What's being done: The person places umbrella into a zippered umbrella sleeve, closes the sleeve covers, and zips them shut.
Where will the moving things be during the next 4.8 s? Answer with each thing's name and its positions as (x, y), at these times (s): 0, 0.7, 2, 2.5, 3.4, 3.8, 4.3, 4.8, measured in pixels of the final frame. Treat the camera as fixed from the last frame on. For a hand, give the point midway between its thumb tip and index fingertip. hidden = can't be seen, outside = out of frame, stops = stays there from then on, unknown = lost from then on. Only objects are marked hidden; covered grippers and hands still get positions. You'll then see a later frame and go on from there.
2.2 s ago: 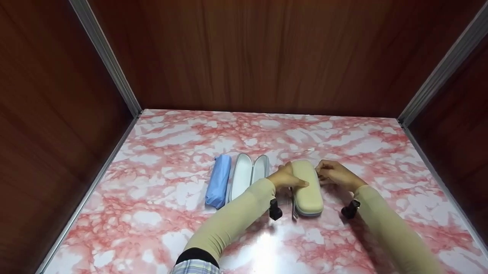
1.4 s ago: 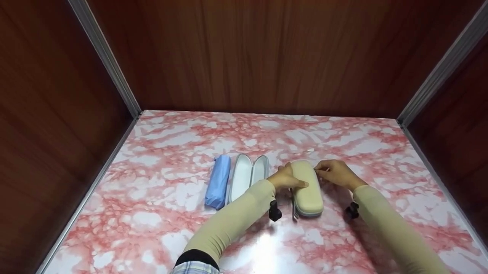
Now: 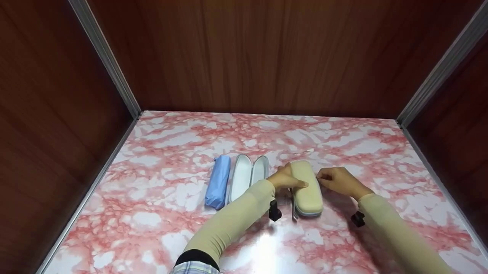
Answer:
right hand: (320, 178) (322, 184) (324, 189) (321, 185) (324, 190) (327, 198) (327, 205) (327, 207)

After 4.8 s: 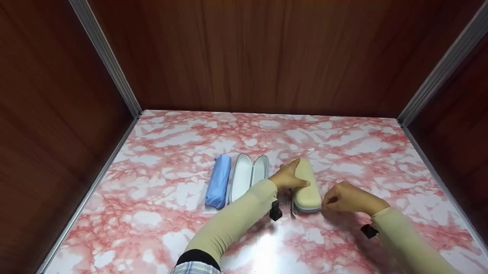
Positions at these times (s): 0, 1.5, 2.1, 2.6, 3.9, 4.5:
right hand: (328, 206) (320, 213) (319, 212) (323, 199) (312, 170) (312, 170)

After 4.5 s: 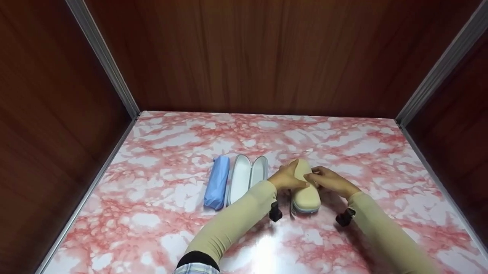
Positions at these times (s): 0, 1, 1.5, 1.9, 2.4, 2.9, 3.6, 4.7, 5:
left hand: (307, 169) (306, 191) (314, 204) (321, 205) (321, 208) (320, 208) (318, 211) (311, 210) (308, 210)

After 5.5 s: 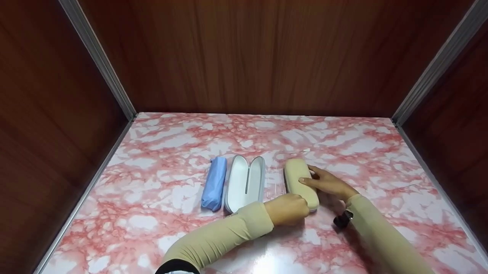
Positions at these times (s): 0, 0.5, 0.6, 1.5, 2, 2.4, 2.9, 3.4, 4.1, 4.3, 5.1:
left hand: (302, 212) (300, 212) (300, 214) (299, 213) (294, 206) (292, 203) (292, 200) stops

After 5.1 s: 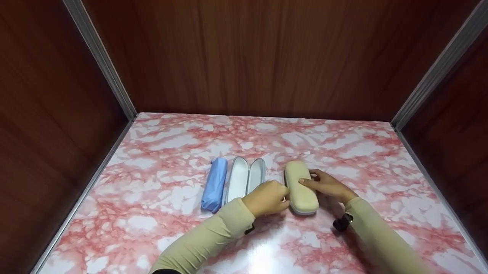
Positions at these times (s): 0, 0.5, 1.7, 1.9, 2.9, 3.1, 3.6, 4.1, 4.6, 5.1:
left hand: (291, 199) (284, 191) (237, 176) (234, 179) (233, 185) (233, 185) (233, 187) (222, 170) stops
right hand: (307, 173) (312, 169) (285, 169) (277, 168) (265, 175) stops

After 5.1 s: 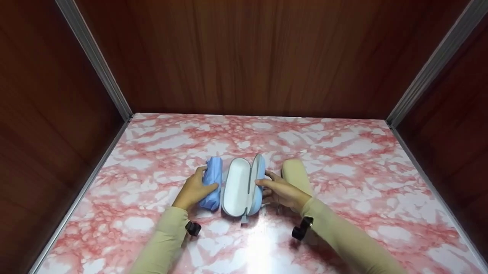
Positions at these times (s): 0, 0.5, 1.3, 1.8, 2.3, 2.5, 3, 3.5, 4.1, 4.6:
folded blue umbrella: (212, 183) (214, 176) (236, 177) (241, 181) (241, 183) (241, 184) (239, 184) (237, 184) (233, 185) (230, 186)
left hand: (217, 172) (218, 166) (241, 167) (248, 171) (248, 175) (248, 176) (244, 175) (240, 177) (237, 178) (235, 174)
right hand: (262, 173) (262, 173) (262, 174) (261, 174) (262, 173) (262, 173) (261, 172) (262, 171) (256, 172) (248, 178)

